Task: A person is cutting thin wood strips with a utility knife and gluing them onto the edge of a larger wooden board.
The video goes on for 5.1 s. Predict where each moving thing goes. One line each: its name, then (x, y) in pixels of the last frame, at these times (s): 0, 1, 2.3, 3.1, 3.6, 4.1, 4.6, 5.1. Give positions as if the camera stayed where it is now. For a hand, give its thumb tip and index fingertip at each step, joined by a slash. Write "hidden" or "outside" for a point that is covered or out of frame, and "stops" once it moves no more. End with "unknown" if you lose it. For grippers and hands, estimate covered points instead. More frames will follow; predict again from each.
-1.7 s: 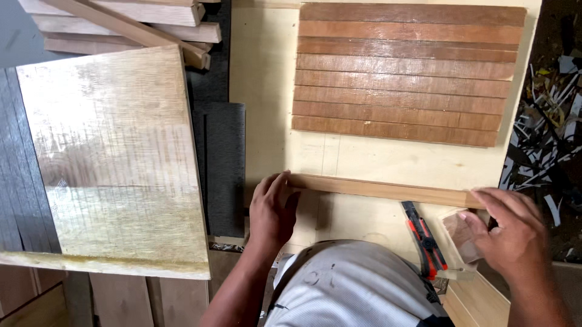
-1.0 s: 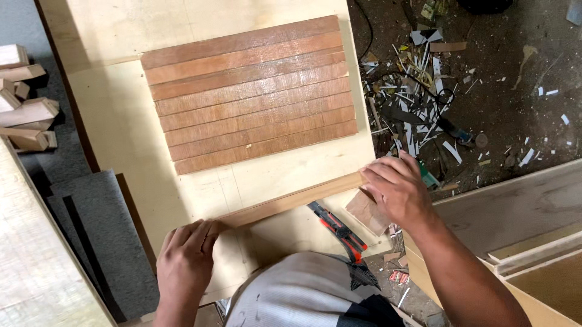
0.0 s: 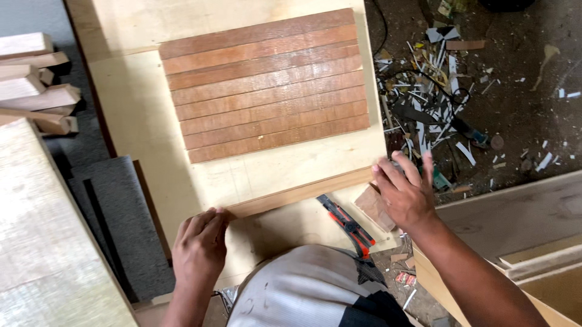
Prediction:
wood batten with light veneer facing: (300, 193) (293, 193) (263, 215) (287, 201) (291, 192) (306, 187) (260, 238) (236, 270)
red and black utility knife: (347, 224) (347, 224) (347, 224) (347, 224) (347, 224) (347, 224) (337, 220) (318, 223)
small rectangular wood block: (376, 208) (384, 159) (210, 231) (235, 221) (348, 166) (385, 187) (373, 194) (373, 194)
left hand: (225, 219)/(226, 214) (221, 236)/(219, 222) (198, 276)/(173, 238) (219, 260)/(209, 234) (235, 248)/(210, 223) (266, 221)/(243, 200) (256, 276)/(239, 262) (276, 232)/(256, 216)
right hand: (377, 183)/(374, 170) (380, 164)/(402, 135) (202, 239)/(204, 214) (232, 230)/(223, 205) (341, 176)/(355, 141) (378, 202)/(406, 164) (342, 240)/(340, 212) (331, 237)/(312, 204)

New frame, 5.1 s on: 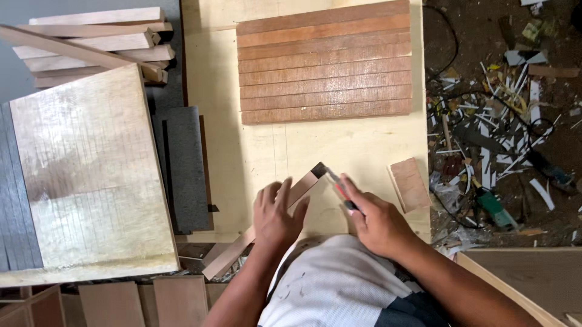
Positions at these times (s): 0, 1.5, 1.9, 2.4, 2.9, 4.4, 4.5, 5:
wood batten with light veneer facing: (264, 223) (268, 212) (270, 211) (269, 215) (265, 220) outside (177, 298) (34, 67)
red and black utility knife: (346, 196) (344, 203) (347, 197) (341, 200) (341, 209) (360, 227) (360, 227) hidden
left hand: (306, 200)/(290, 181) (312, 185)/(305, 178) (312, 186)/(305, 177) (315, 186)/(304, 179) (311, 189)/(304, 179) (182, 312)/(158, 296) (108, 304)/(62, 310) (82, 323)/(71, 323)
right hand: (357, 214)/(343, 177) (351, 220)/(330, 187) (354, 212)/(337, 181) (345, 207)/(323, 175) (352, 223)/(331, 189) (342, 260)/(351, 216) (269, 290)/(272, 227) (124, 85)/(132, 67)

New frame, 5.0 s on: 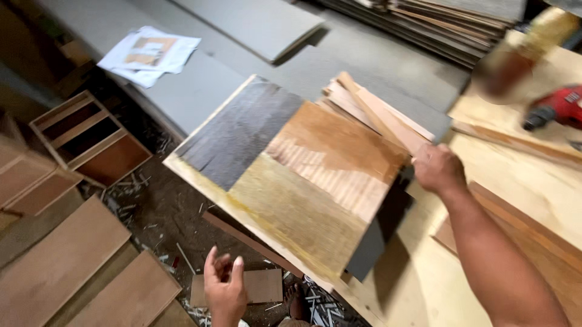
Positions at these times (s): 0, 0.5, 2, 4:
wood batten with light veneer facing: (389, 118) (382, 130) stops
left hand: (241, 261)/(218, 249) (215, 275)/(206, 270) (240, 221)/(227, 210) (360, 261)/(358, 244)
right hand: (415, 160)/(423, 156) (245, 171)/(245, 172) (238, 193)/(239, 190) outside

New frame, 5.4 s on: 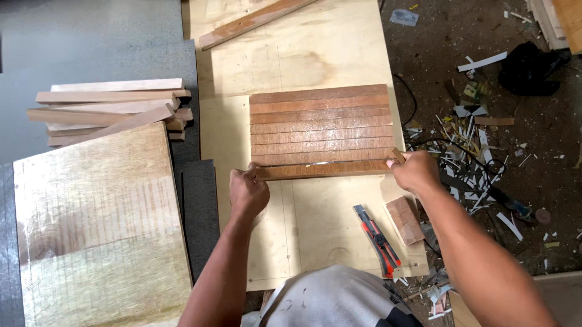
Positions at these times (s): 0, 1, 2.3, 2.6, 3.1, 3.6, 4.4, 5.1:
reddish-brown wood batten: (323, 169) (330, 202) stops
thin light wood veneer strip: (397, 156) (410, 174) (350, 230) (354, 215) (337, 207) stops
left hand: (257, 185)/(255, 167) (250, 226)/(231, 201) (254, 249)/(254, 245) (260, 244)/(257, 237) (263, 238)/(256, 227) (262, 239)/(255, 226) (258, 237)/(253, 225) (255, 232)/(260, 220)
right hand: (393, 167)/(394, 163) (398, 185)/(405, 176) (320, 249)/(307, 241) (319, 234)/(309, 223) (313, 219)/(304, 207) stops

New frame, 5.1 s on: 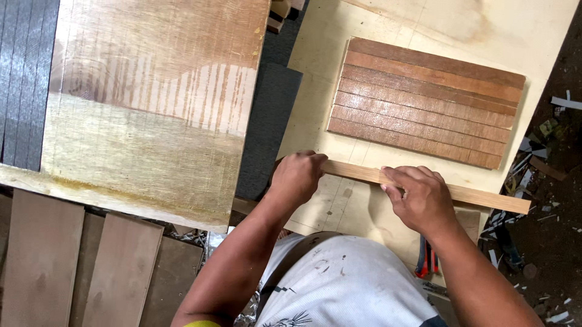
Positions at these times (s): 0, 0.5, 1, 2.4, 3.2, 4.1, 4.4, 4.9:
left hand: (318, 172)/(326, 162) (317, 172)/(320, 152) (326, 176)/(330, 159) (380, 179)/(383, 170) (383, 179)/(389, 171) (375, 174)/(384, 164) (392, 179)/(406, 161) (428, 186)/(427, 176)
right hand: (386, 188)/(383, 172) (385, 188)/(383, 173) (385, 188)/(384, 174) (391, 185)/(387, 176) (469, 215)/(463, 193) (457, 193)/(454, 183) (452, 194)/(450, 183) (473, 197)/(471, 185)

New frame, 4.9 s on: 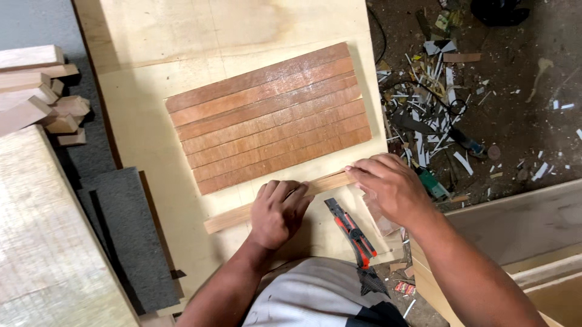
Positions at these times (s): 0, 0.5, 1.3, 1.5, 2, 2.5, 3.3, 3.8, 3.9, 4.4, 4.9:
small rectangular wood block: (384, 216) (384, 216) (384, 216) (384, 216) (388, 208) (360, 179) (259, 207) (199, 229) (200, 228) (261, 208) (372, 169)
reddish-brown wood batten: (293, 194) (294, 193) (301, 190) (301, 194) (302, 202) (293, 201) (291, 204) (280, 210) (281, 211) (293, 213) (297, 202)
thin light wood veneer strip: (309, 188) (310, 187) (316, 184) (316, 188) (319, 193) (310, 194) (295, 200) (284, 207) (285, 208) (299, 207) (303, 197)
left hand: (311, 199)/(307, 188) (312, 195)/(308, 185) (315, 195)/(309, 184) (318, 198)/(308, 186) (308, 195)/(305, 180) (300, 194)/(301, 181) (212, 250)/(206, 225) (204, 241)/(211, 227) (200, 236)/(209, 228) (243, 237)/(247, 214) (265, 221)/(261, 201)
right hand: (356, 185)/(350, 172) (365, 177)/(358, 170) (390, 185)/(382, 169) (374, 193)/(368, 176) (378, 215)/(398, 190) (349, 184)/(369, 156) (252, 215)/(262, 188) (198, 235)/(200, 211) (198, 236)/(203, 205) (263, 216)/(261, 185) (367, 175)/(388, 148)

